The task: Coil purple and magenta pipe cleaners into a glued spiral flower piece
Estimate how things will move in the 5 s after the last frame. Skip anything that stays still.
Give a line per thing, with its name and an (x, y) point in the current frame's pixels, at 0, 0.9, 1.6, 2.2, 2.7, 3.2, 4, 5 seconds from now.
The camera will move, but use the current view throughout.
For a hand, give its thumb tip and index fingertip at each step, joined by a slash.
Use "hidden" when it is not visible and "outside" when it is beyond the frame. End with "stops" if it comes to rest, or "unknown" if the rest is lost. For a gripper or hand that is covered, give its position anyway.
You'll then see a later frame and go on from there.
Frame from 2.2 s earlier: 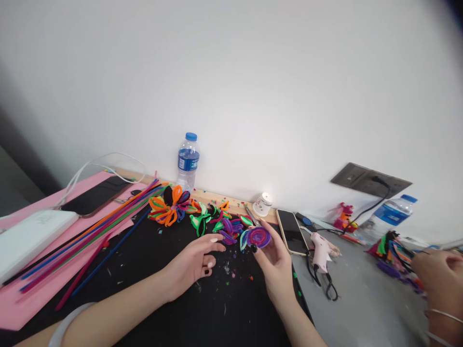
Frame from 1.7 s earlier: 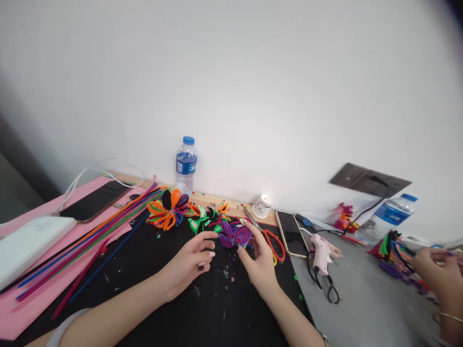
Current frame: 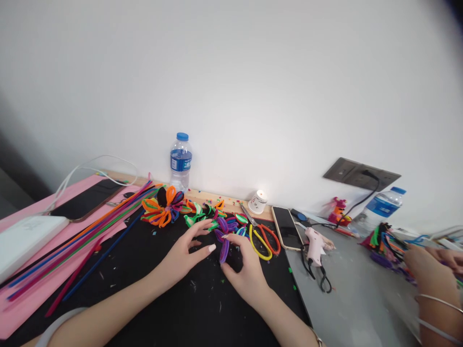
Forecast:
purple and magenta pipe cleaner spiral: (224, 251) (217, 253) (216, 253) (216, 253) (216, 254) (215, 255) (218, 251) (214, 254)
left hand: (213, 244)/(213, 223) (213, 261)/(222, 240) (210, 261)/(221, 240) (211, 262)/(221, 241) (210, 263)/(223, 242) (210, 268)/(222, 240) (204, 240)/(205, 249) (212, 265)/(221, 241)

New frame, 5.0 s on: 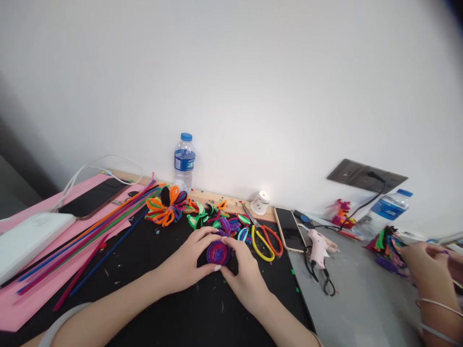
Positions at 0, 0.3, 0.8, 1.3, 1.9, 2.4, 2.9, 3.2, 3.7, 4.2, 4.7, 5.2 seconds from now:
left hand: (215, 264)/(224, 240) (214, 262)/(223, 241) (215, 259)/(224, 241) (207, 238)/(209, 247) (212, 247)/(220, 242) (215, 260)/(215, 266) (215, 255)/(212, 263) (207, 236)/(203, 244) (205, 231)/(199, 231) (206, 231)/(202, 225) (206, 235)/(202, 224) (207, 236)/(201, 221)

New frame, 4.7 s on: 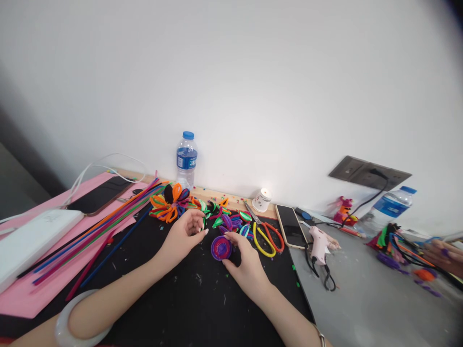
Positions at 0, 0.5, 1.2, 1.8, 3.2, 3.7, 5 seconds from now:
left hand: (208, 229)/(204, 219) (209, 230)/(204, 216) (209, 229)/(203, 217) (210, 230)/(202, 220) (210, 230)/(208, 213) (212, 234)/(215, 220) (216, 261)/(225, 238)

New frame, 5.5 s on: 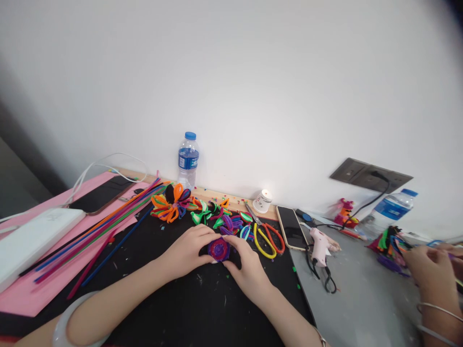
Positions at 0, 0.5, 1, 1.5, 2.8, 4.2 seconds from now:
purple and magenta pipe cleaner spiral: (219, 250) (218, 249) (219, 249) (219, 250) (219, 250) (213, 241)
left hand: (217, 259)/(225, 239) (217, 258)/(224, 240) (217, 258)/(224, 239) (217, 258)/(221, 245) (217, 259)/(219, 246) (214, 239)/(215, 232)
right hand: (228, 261)/(224, 238) (229, 261)/(223, 239) (228, 261)/(224, 238) (228, 261)/(223, 239) (228, 262)/(223, 239) (253, 237)/(246, 229)

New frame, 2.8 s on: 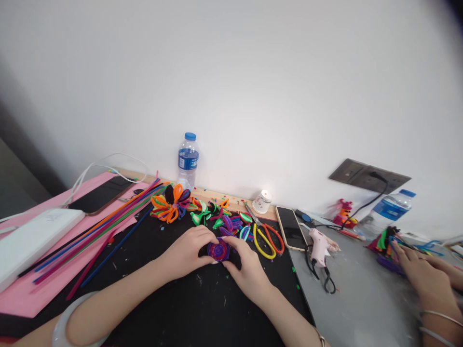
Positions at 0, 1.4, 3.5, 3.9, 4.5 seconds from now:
purple and magenta pipe cleaner spiral: (218, 251) (213, 242) (213, 238) (213, 237) (214, 244)
pink hot glue gun: (320, 246) (320, 246) (325, 238) (305, 239) (259, 240)
left hand: (216, 260)/(219, 247) (213, 240)/(215, 233) (214, 235)/(216, 227) (213, 233)/(216, 227) (216, 237)/(217, 231)
right hand: (228, 262)/(223, 240) (253, 237)/(246, 230) (318, 245)/(325, 253) unknown

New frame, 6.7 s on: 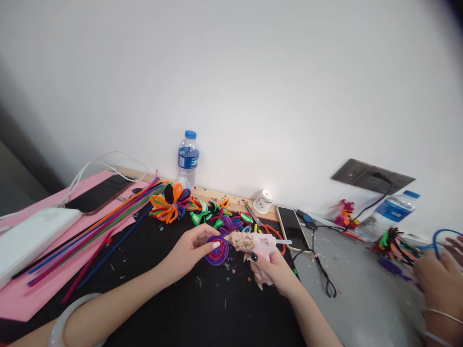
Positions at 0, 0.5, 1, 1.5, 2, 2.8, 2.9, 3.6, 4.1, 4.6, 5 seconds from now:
pink hot glue gun: (258, 247) (259, 247) (259, 247) (259, 246) (260, 248) (275, 235) (280, 228) (325, 230) (325, 240) (324, 245) (324, 245)
right hand: (252, 254)/(248, 256) (254, 253)/(251, 256) (254, 254)/(251, 256) (254, 253)/(251, 257) (255, 254)/(252, 257) (268, 240)/(263, 241) (274, 237)/(269, 233) (323, 243)/(336, 237) (324, 248)/(329, 248) (280, 235)/(276, 228) (228, 255)/(230, 262)

